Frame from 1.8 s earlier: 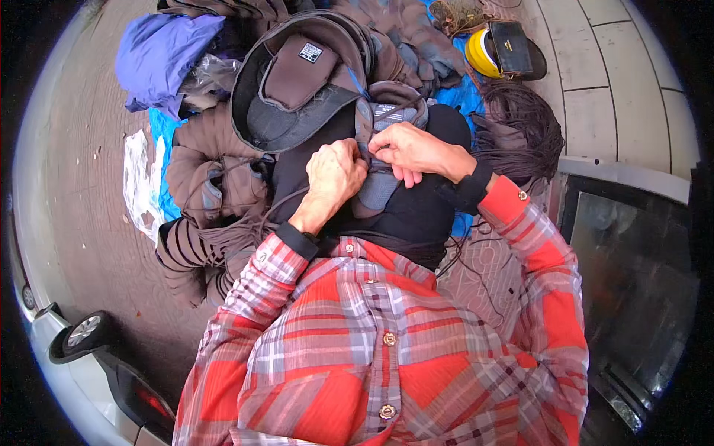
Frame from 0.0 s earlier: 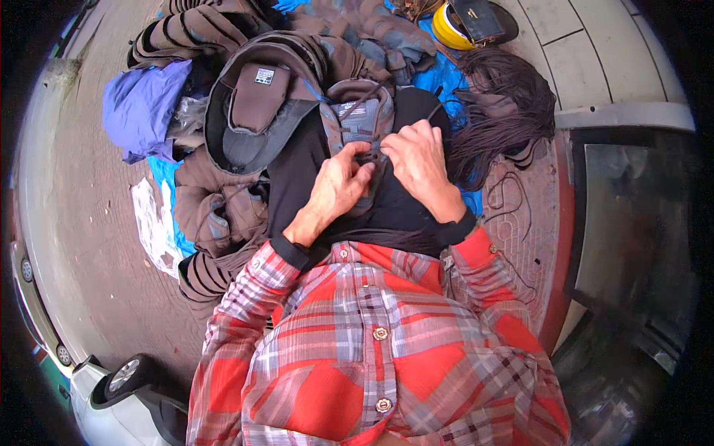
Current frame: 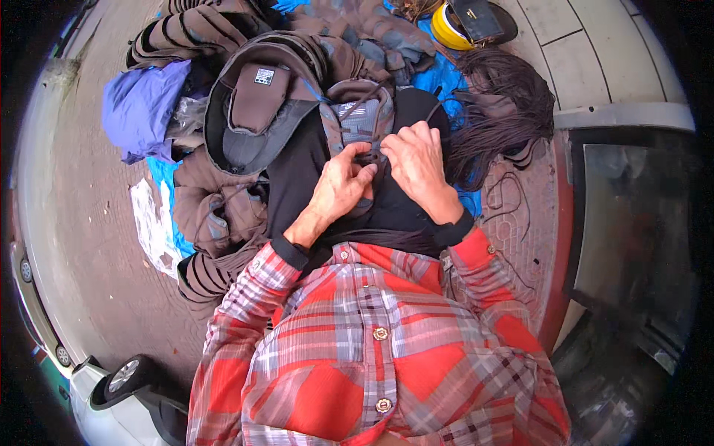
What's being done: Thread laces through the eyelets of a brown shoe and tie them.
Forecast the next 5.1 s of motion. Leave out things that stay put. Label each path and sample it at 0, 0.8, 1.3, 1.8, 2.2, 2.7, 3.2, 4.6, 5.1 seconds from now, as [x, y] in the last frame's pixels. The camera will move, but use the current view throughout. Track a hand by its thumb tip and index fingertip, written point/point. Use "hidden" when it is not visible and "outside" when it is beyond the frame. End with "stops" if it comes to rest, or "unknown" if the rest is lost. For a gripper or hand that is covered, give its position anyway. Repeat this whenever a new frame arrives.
brown and grey shoe upper: [359, 136] [361, 139] [361, 139] [358, 149] [356, 146] [356, 146] [356, 146] [357, 148] [359, 155]
dark brown shoelace: [374, 155] [377, 153] [375, 152] [351, 150] [342, 145] [273, 148] [351, 153] [359, 151] [342, 149]
left hand: [372, 166]/[369, 144] [365, 157]/[369, 140] [364, 149]/[366, 142] [298, 154]/[291, 151] [246, 145]/[248, 153] [91, 183]/[98, 168] [326, 152]/[327, 150] [337, 137]/[334, 143] [270, 159]/[277, 131]
right hand: [388, 151]/[389, 149] [393, 151]/[391, 130] [388, 150]/[391, 138] [382, 161]/[389, 156] [405, 165]/[407, 154] [336, 160]/[330, 142] [373, 143]/[368, 137] [352, 128]/[351, 130] [361, 69]/[365, 76]

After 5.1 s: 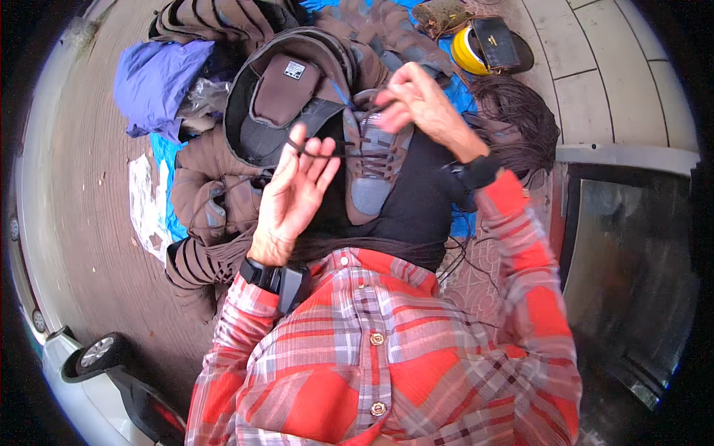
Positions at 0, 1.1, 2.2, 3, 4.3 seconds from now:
dark brown shoelace: [363, 156] [382, 156] [458, 136] [366, 153] [369, 152]
left hand: [291, 155]/[301, 128] [333, 152]/[333, 142] [428, 149]/[428, 150] [359, 140]/[359, 134] [355, 131]/[352, 130]
right hand: [392, 81]/[394, 89] [491, 53]/[483, 50] [609, 78]/[599, 50] [390, 148]/[389, 137] [389, 153]/[390, 147]

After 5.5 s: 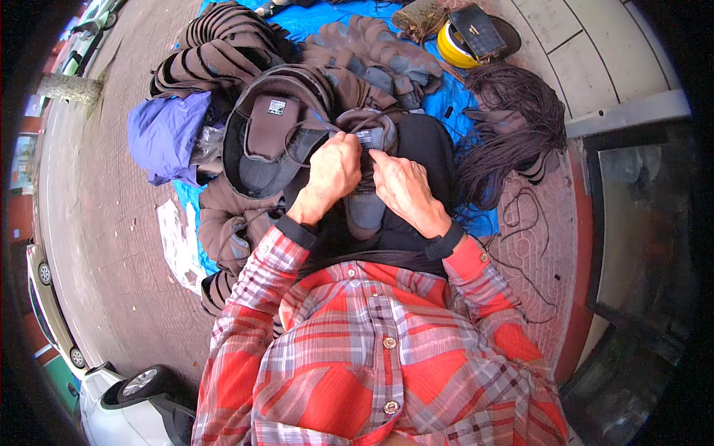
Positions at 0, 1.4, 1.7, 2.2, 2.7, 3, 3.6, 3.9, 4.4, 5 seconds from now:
dark brown shoelace: [365, 169] [362, 173] [368, 167] [368, 169] [385, 161] [366, 167] [368, 170] [395, 157] [391, 174] [379, 174]
left hand: [355, 152]/[354, 149] [355, 147]/[351, 145] [342, 161]/[339, 151] [348, 178]/[349, 168] [332, 161]/[345, 142] [343, 165]/[354, 153] [357, 163]/[357, 162] [376, 153]/[377, 140] [438, 189]/[438, 186] [391, 223]/[404, 209]
right hand: [378, 172]/[376, 151] [368, 154]/[361, 141] [410, 152]/[401, 142] [389, 161]/[405, 158] [505, 169]/[512, 165] [378, 164]/[382, 154] [378, 159]/[386, 157] [441, 155]/[447, 156] [505, 160]/[504, 153] [406, 152]/[404, 147]

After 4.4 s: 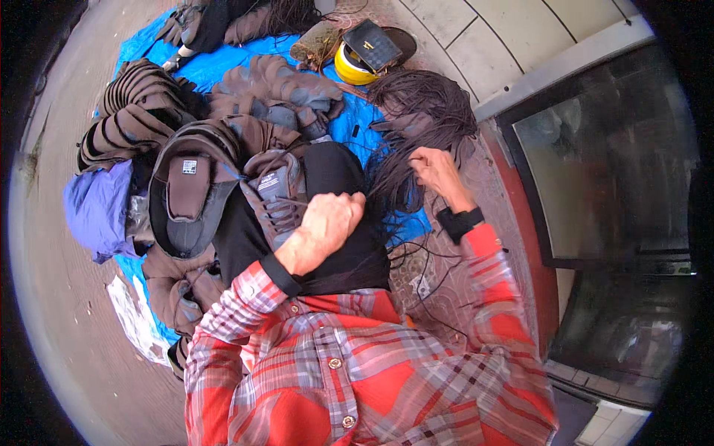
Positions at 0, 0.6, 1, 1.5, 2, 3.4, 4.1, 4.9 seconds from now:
brown and grey shoe upper: [277, 198] [277, 198] [283, 212] [277, 215] [255, 225] [255, 225] [255, 225] hidden
dark brown shoelace: [307, 206] [293, 209] [293, 206] [289, 201] [272, 203] [211, 183] [207, 184] hidden
left hand: [353, 209]/[352, 205] [318, 252]/[326, 236] [284, 188]/[284, 183] [284, 190]/[286, 183] [256, 189]/[257, 184] [213, 144]/[224, 137] [229, 167]/[262, 154] [270, 194]/[276, 185]
right hand: [413, 163]/[411, 156] [315, 182]/[313, 177] [309, 191]/[309, 189] [303, 190]/[303, 176] [295, 190]/[307, 194] [213, 129]/[217, 119] [199, 138]/[206, 128] [253, 188]/[289, 184]

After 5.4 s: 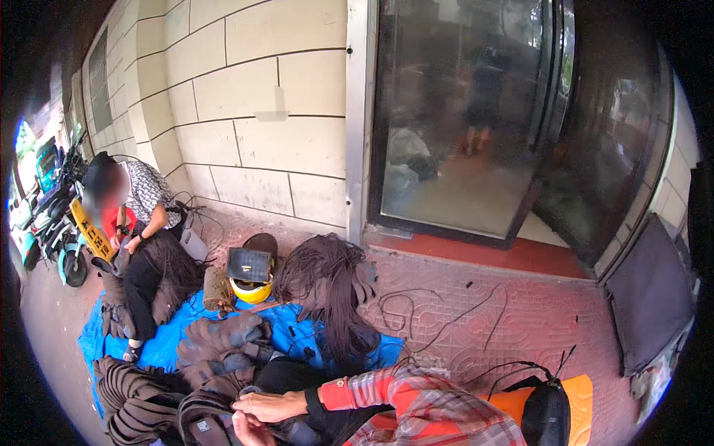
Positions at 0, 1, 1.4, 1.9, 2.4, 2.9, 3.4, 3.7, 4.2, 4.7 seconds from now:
brown and grey shoe upper: hidden [276, 427] [270, 425] [276, 426] [281, 428] [258, 421] [276, 423] [243, 441] outside [227, 436]
dark brown shoelace: hidden [269, 420] [260, 418] [267, 414] [266, 411] [263, 423] [274, 435] outside hidden hidden
brown and grey shoe upper: hidden hidden hidden hidden hidden hidden hidden hidden [258, 409] [287, 421]
left hand: [241, 415]/[245, 410] [262, 409]/[263, 411] [253, 406]/[257, 408] [261, 399]/[265, 397] [259, 401]/[267, 400] [275, 443]/[256, 428] outside/[209, 445] [206, 445]/[189, 433] outside [190, 427]/[188, 429]
right hand: [245, 417]/[245, 413] [264, 400]/[252, 401] [247, 403]/[237, 401] [259, 396]/[252, 392] [260, 396]/[253, 386] [235, 380]/[235, 370] [258, 399]/[248, 391] [240, 428]/[232, 426] outside [253, 404]/[247, 398]

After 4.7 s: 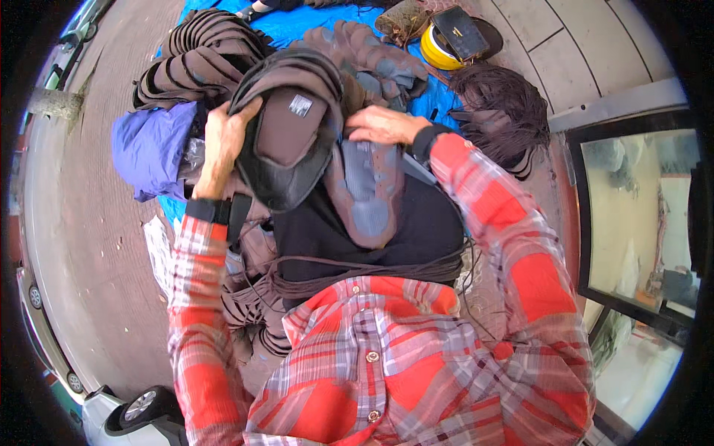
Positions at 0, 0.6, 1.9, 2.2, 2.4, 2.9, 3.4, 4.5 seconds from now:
brown and grey shoe upper: [286, 143] [279, 157] [264, 165] [238, 153] [210, 164] hidden hidden [290, 97]
stack of nested brown shoe uppers: [295, 100] [295, 110] [293, 108] [318, 106] [311, 107] [347, 150] [356, 83] [327, 74]
brown and grey shoe upper: [368, 187] [378, 189] [376, 196] [347, 191] [320, 192] [293, 112] [371, 135] [370, 170]
left hand: [254, 104]/[247, 105] [370, 161]/[382, 146] [339, 173]/[335, 168] [295, 153]/[309, 157] [271, 160]/[276, 156] [284, 109]/[297, 89] [342, 71]/[329, 81] [341, 125]/[359, 111]
right hand: [354, 136]/[352, 125] [403, 162]/[376, 125] [395, 165]/[373, 141] [386, 150]/[386, 158] [367, 161]/[359, 174] [339, 161]/[334, 181] [386, 127]/[377, 128] [369, 116]/[375, 110]

